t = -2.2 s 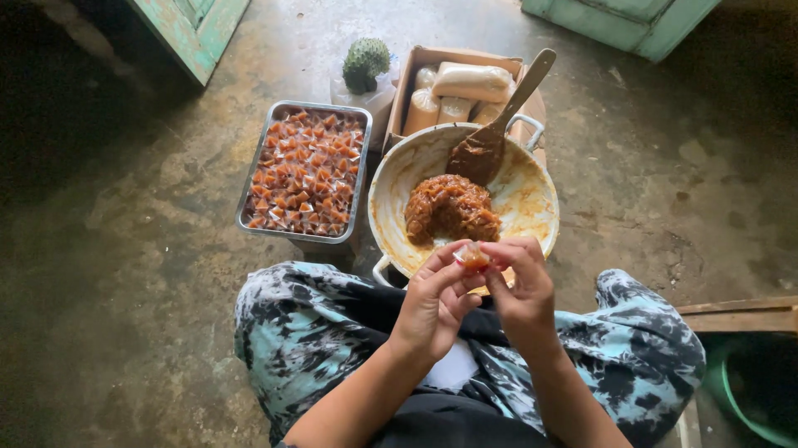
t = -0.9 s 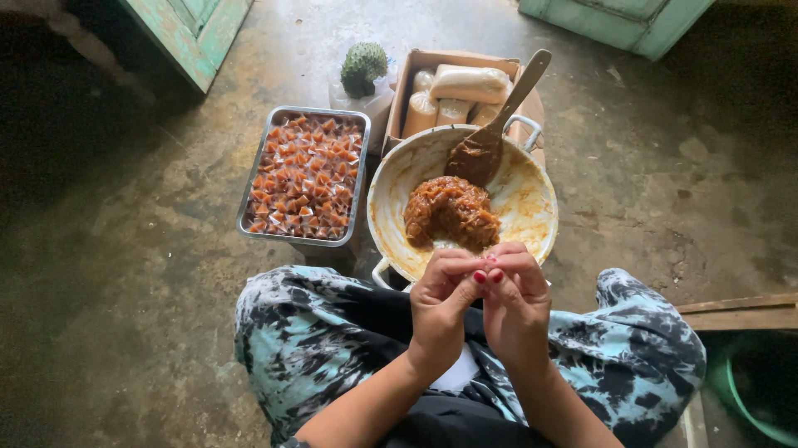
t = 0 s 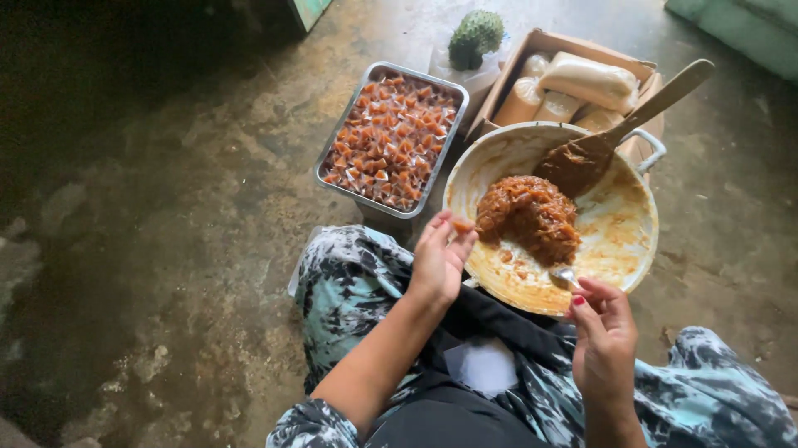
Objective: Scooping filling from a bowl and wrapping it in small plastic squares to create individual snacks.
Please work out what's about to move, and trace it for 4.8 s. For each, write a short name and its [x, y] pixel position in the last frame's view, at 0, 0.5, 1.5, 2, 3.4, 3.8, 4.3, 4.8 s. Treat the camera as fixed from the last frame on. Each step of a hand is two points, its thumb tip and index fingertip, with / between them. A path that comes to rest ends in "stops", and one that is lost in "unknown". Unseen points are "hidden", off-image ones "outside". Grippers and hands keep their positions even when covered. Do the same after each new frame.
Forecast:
small metal spoon: [569, 280] [569, 274] [510, 208] [510, 211] [517, 237] [504, 238] [493, 246] [490, 241]
left hand: [448, 224]/[445, 215] [404, 148]/[383, 131] [414, 150]/[411, 134] [413, 152]/[411, 136] [416, 155]/[416, 138] stops
right hand: [578, 301]/[585, 284] [599, 321]/[609, 312] [526, 247]/[523, 229] [527, 255]/[531, 233] [539, 266]/[531, 255] [540, 274]/[529, 260] [521, 275]/[509, 266] [521, 276]/[511, 265]

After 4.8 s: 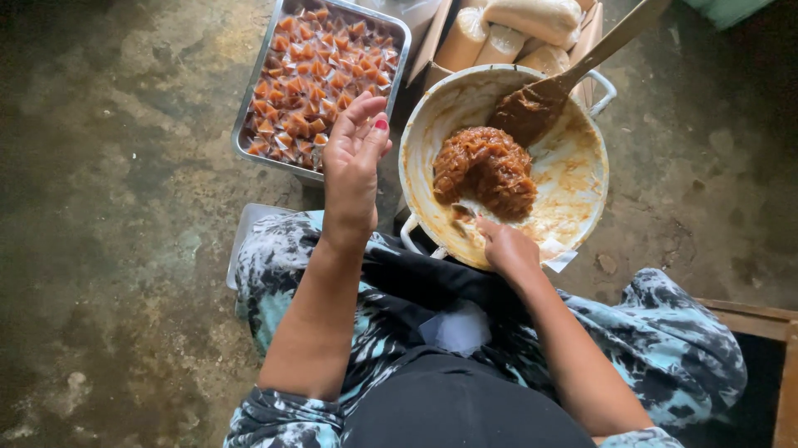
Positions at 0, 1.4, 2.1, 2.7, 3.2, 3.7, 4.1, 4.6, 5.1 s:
small metal spoon: [468, 217] [469, 227] [475, 215] [518, 223] [527, 226] [527, 227] [523, 250] [555, 265] [543, 264]
small clear plastic square: hidden hidden hidden hidden hidden [465, 294] [479, 287] [511, 276] [513, 266]
dollop of orange-brown filling: hidden [452, 221] [454, 204] [501, 205] [510, 209] [510, 210] [508, 232] [531, 247] [518, 251]
left hand: [383, 124]/[381, 102] [430, 200]/[442, 189] [426, 322]/[428, 297] [433, 293]/[447, 291] [460, 316]/[457, 302] [457, 292]/[458, 297] [464, 286]/[468, 260] [514, 283]/[514, 284] [514, 274]/[519, 250]
right hand: [487, 235]/[474, 224] [486, 237]/[473, 234] [493, 239]/[481, 220] [538, 260]/[529, 234] [546, 262]/[538, 238] [546, 264]/[539, 241] [544, 292]/[535, 262] [559, 314]/[560, 280] [548, 313]/[551, 284]

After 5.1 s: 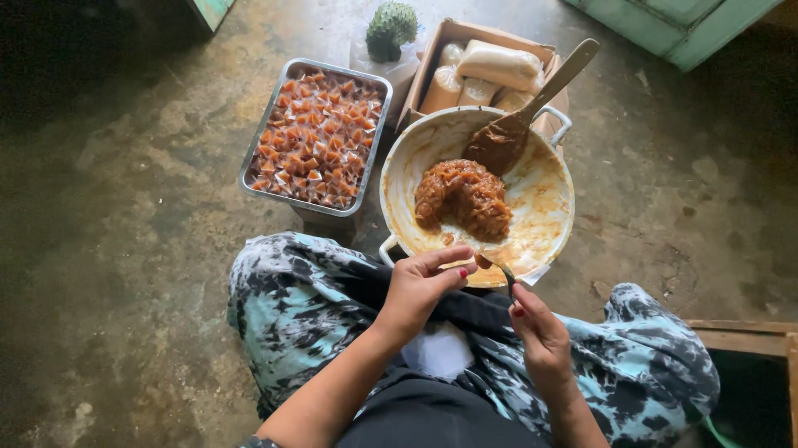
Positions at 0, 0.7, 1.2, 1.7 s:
small metal spoon: [506, 273] [505, 285] [512, 263] [505, 242]
small clear plastic square: [466, 266] [475, 264] [457, 259] [437, 244]
dollop of orange-brown filling: [483, 261] [481, 269] [462, 260] [443, 248]
left hand: [465, 272]/[472, 253] [470, 289]/[467, 238] [456, 274]/[449, 234] [431, 264]/[421, 227]
right hand: [513, 318]/[515, 291] [511, 317]/[507, 305] [519, 314]/[524, 289] [527, 255]/[518, 254]

